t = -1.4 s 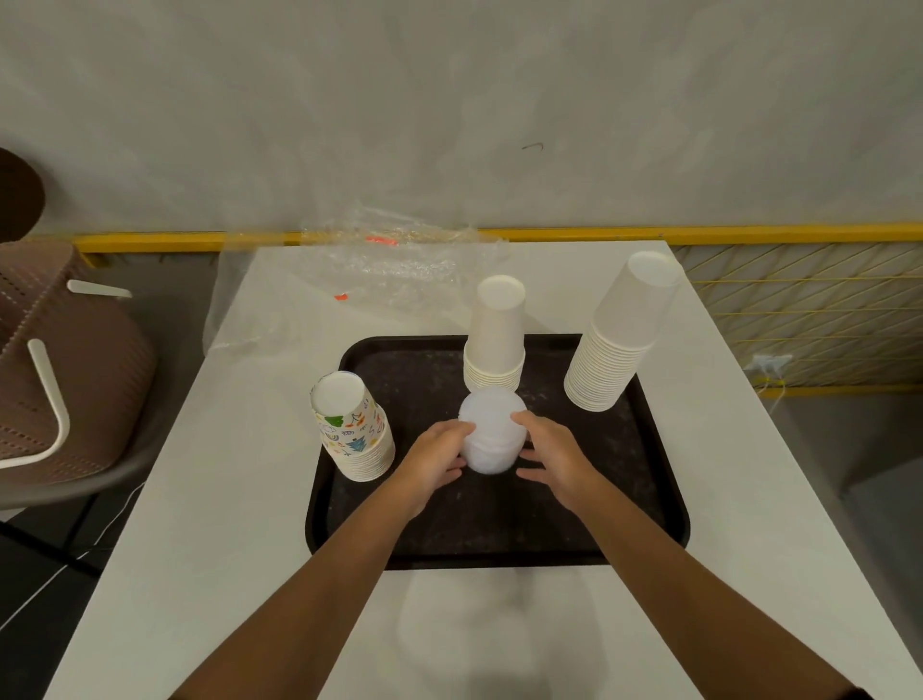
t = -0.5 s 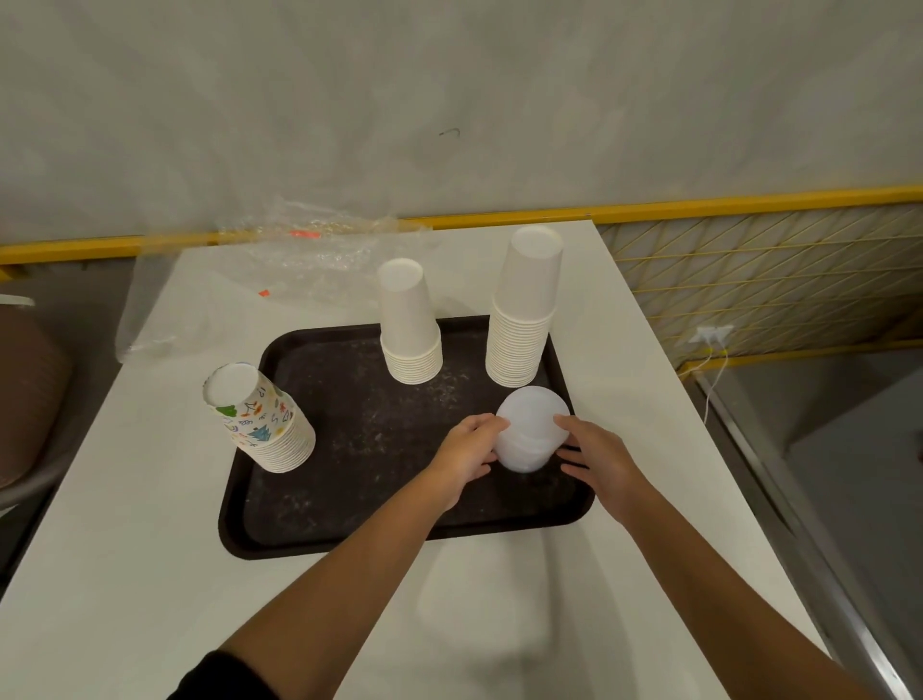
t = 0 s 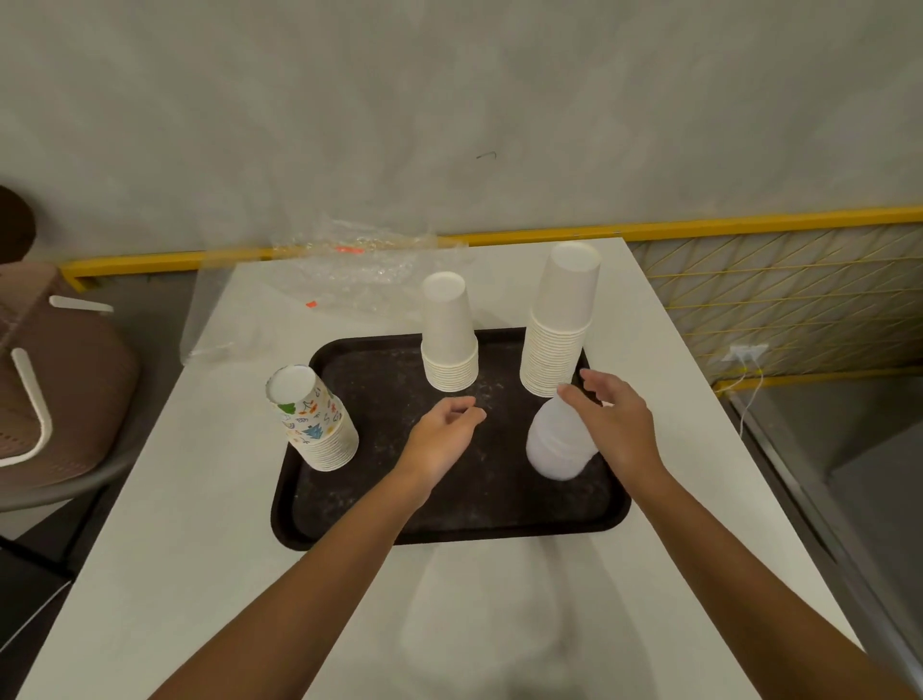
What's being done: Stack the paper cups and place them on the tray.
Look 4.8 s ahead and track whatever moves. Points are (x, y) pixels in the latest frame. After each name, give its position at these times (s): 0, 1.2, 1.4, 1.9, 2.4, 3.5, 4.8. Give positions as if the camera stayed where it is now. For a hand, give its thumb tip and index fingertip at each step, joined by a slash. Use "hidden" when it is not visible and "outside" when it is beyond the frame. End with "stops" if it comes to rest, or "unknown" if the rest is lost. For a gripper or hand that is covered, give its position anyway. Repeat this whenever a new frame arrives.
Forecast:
stack of floral paper cups: (313, 417) (318, 410) (320, 399) (318, 382) (319, 381) (319, 381) (307, 382)
tall stack of white paper cups: (560, 320) (560, 320) (560, 320) (560, 320) (557, 317) (485, 355) (390, 354)
left hand: (480, 406)/(475, 396) (334, 418)/(305, 374) (338, 408)/(311, 362) (336, 390)/(307, 349) (344, 421)/(332, 436) (453, 343)/(432, 312) (332, 374)/(320, 324)
right hand: (562, 380)/(580, 363) (434, 376)/(457, 359) (440, 368)/(471, 347) (478, 308)/(515, 272) (535, 310)/(603, 284) (472, 368)/(506, 330) (438, 318)/(486, 284)

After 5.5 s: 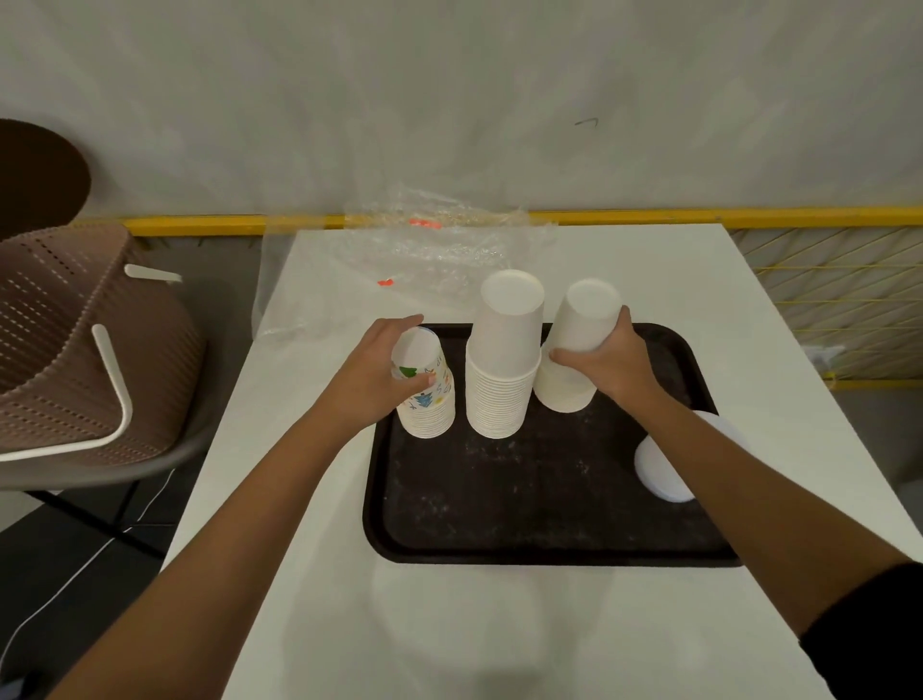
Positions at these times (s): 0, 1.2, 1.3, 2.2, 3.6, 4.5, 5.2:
stack of floral paper cups: (423, 382) (453, 403) (453, 403) (453, 403) (450, 386) (454, 379) (448, 377)
tall stack of white paper cups: (503, 354) (511, 361) (514, 358) (541, 350) (555, 349) stops
short stack of white paper cups: (577, 346) (591, 381) (592, 377) (641, 368) (660, 372) stops
left hand: (432, 374)/(420, 312) (546, 341)/(510, 271) (547, 338)/(511, 270) (572, 341)/(533, 267) (457, 377)/(433, 317) (465, 372)/(441, 314) (620, 418)/(619, 422)
right hand: (550, 348)/(597, 304) (561, 389)/(608, 337) (561, 386)/(609, 334) (611, 372)/(665, 329) (521, 347)/(595, 272) (523, 364)/(570, 305) (771, 345)/(804, 332)

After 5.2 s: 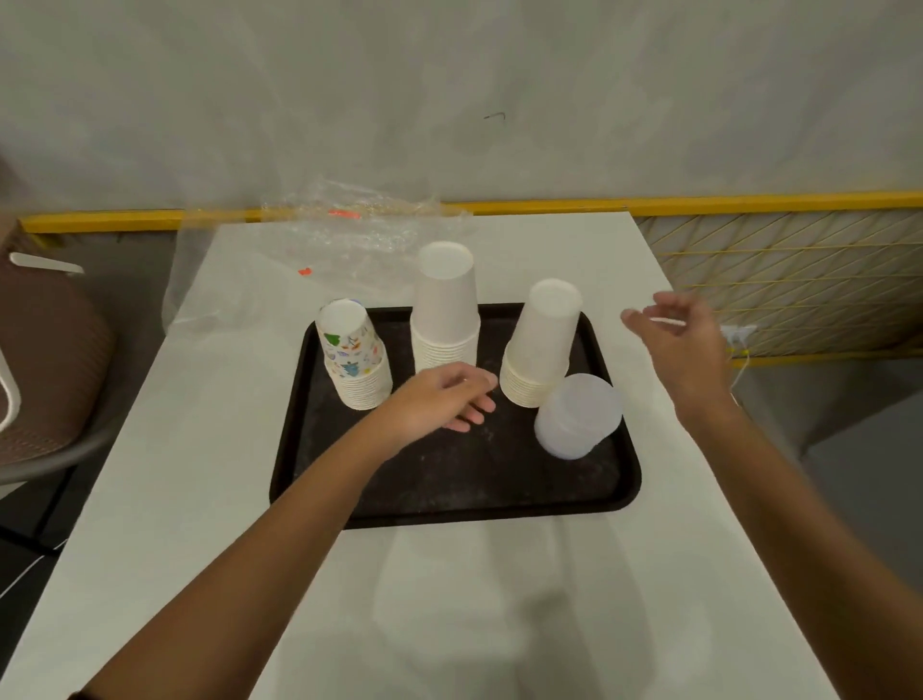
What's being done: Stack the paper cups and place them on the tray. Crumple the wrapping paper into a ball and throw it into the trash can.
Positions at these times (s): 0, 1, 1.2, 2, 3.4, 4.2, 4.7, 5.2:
stack of translucent plastic cups: (578, 416) (559, 430) (525, 434) (452, 431) stops
left hand: (496, 377)/(500, 382) (549, 416)/(532, 417) (515, 417)/(500, 418) (443, 413)/(428, 416) (415, 421)/(402, 412) (319, 335)/(325, 316) (159, 283)/(170, 271) (136, 270)/(148, 264)
right hand: (624, 305)/(652, 294) (570, 404)/(572, 404) (535, 407)/(541, 405) (460, 403)/(470, 402) (470, 404)/(480, 399) (390, 348)/(384, 348) (210, 256)/(207, 252) (194, 291)/(214, 285)

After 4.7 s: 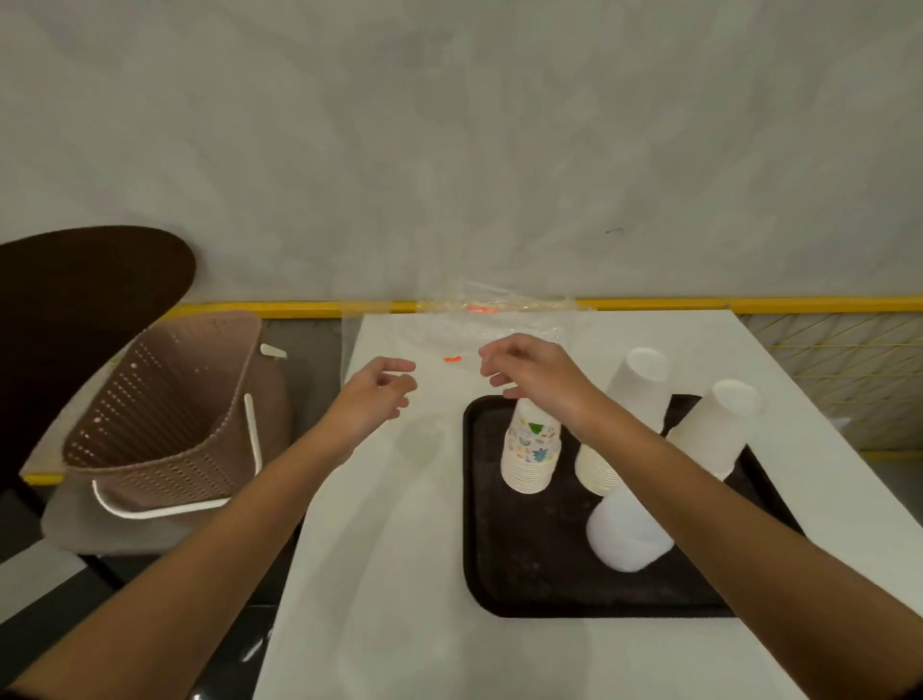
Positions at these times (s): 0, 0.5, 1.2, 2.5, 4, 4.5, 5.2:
clear plastic wrapper: (387, 351) (387, 351) (376, 359) (389, 529) (483, 629) (456, 689) outside
left hand: (410, 375)/(416, 366) (356, 360)/(360, 355) (366, 379)/(349, 379) (371, 500)/(378, 482) (449, 645)/(459, 607) (409, 604)/(451, 655) outside
right hand: (485, 359)/(477, 356) (408, 379)/(415, 374) (386, 371)/(414, 378) (455, 598)/(465, 524) (489, 625)/(492, 573) (517, 654)/(469, 644) outside

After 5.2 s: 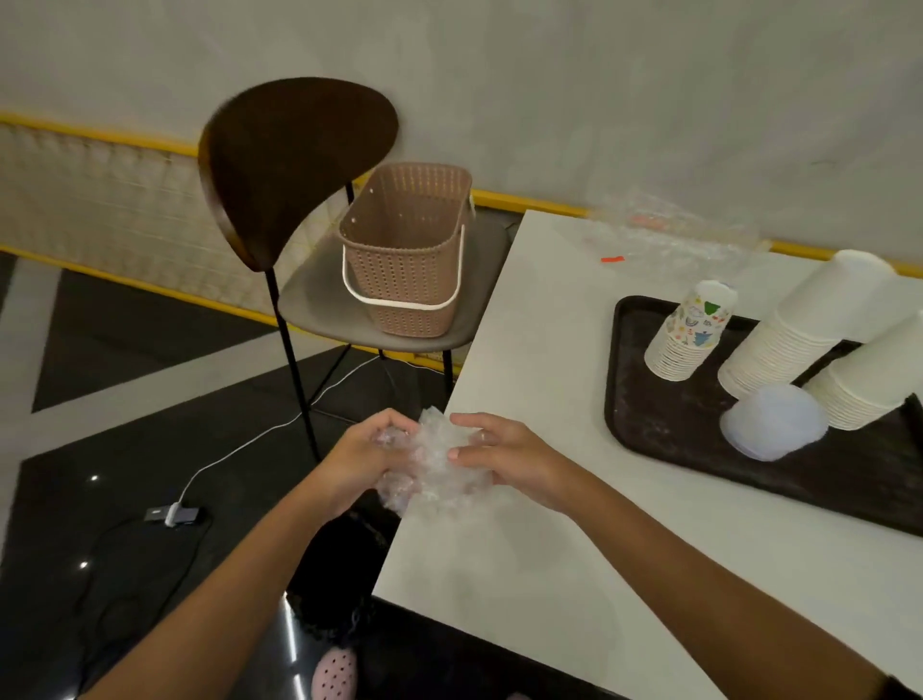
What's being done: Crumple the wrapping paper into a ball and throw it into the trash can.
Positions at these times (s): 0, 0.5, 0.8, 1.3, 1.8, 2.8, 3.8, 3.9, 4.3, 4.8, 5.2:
clear plastic wrapper: (431, 465) (262, 479) (291, 521) (336, 552) (331, 556) (297, 540) stops
crinkled clear plastic wrapper: (675, 242) (675, 242) (675, 242) (675, 242) (675, 242) (675, 242) (675, 242) (675, 242) (662, 257) (650, 212) (643, 153)
left hand: (420, 457)/(423, 443) (248, 479)/(279, 458) (273, 503)/(287, 483) (292, 541)/(295, 526) (296, 539)/(302, 527) (353, 334)/(372, 326) (593, 250)/(597, 240) (590, 252)/(593, 243) (583, 254)/(585, 246) (596, 219)/(594, 217) (614, 160)/(604, 171)
right hand: (446, 454)/(445, 423) (280, 456)/(284, 454) (311, 508)/(316, 504) (341, 544)/(345, 534) (339, 547)/(347, 546) (405, 331)/(411, 319) (658, 243)/(672, 220) (660, 248)/(672, 224) (664, 254)/(660, 252) (689, 167)/(678, 169) (683, 127)/(687, 120)

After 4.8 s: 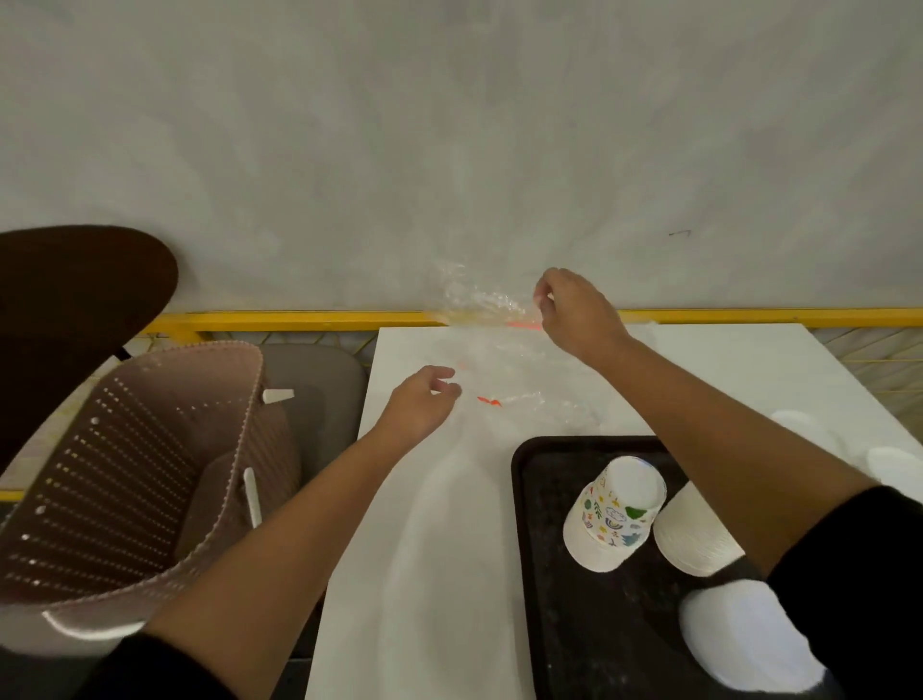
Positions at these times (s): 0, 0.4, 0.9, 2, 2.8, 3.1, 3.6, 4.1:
crinkled clear plastic wrapper: (522, 339) (488, 320) (193, 688) outside outside outside outside outside
left hand: (456, 380)/(454, 368) (448, 359)/(442, 353) (95, 690)/(110, 631) outside outside outside outside outside
right hand: (553, 295)/(540, 295) (535, 301)/(538, 302) outside/(202, 652) outside outside outside outside outside

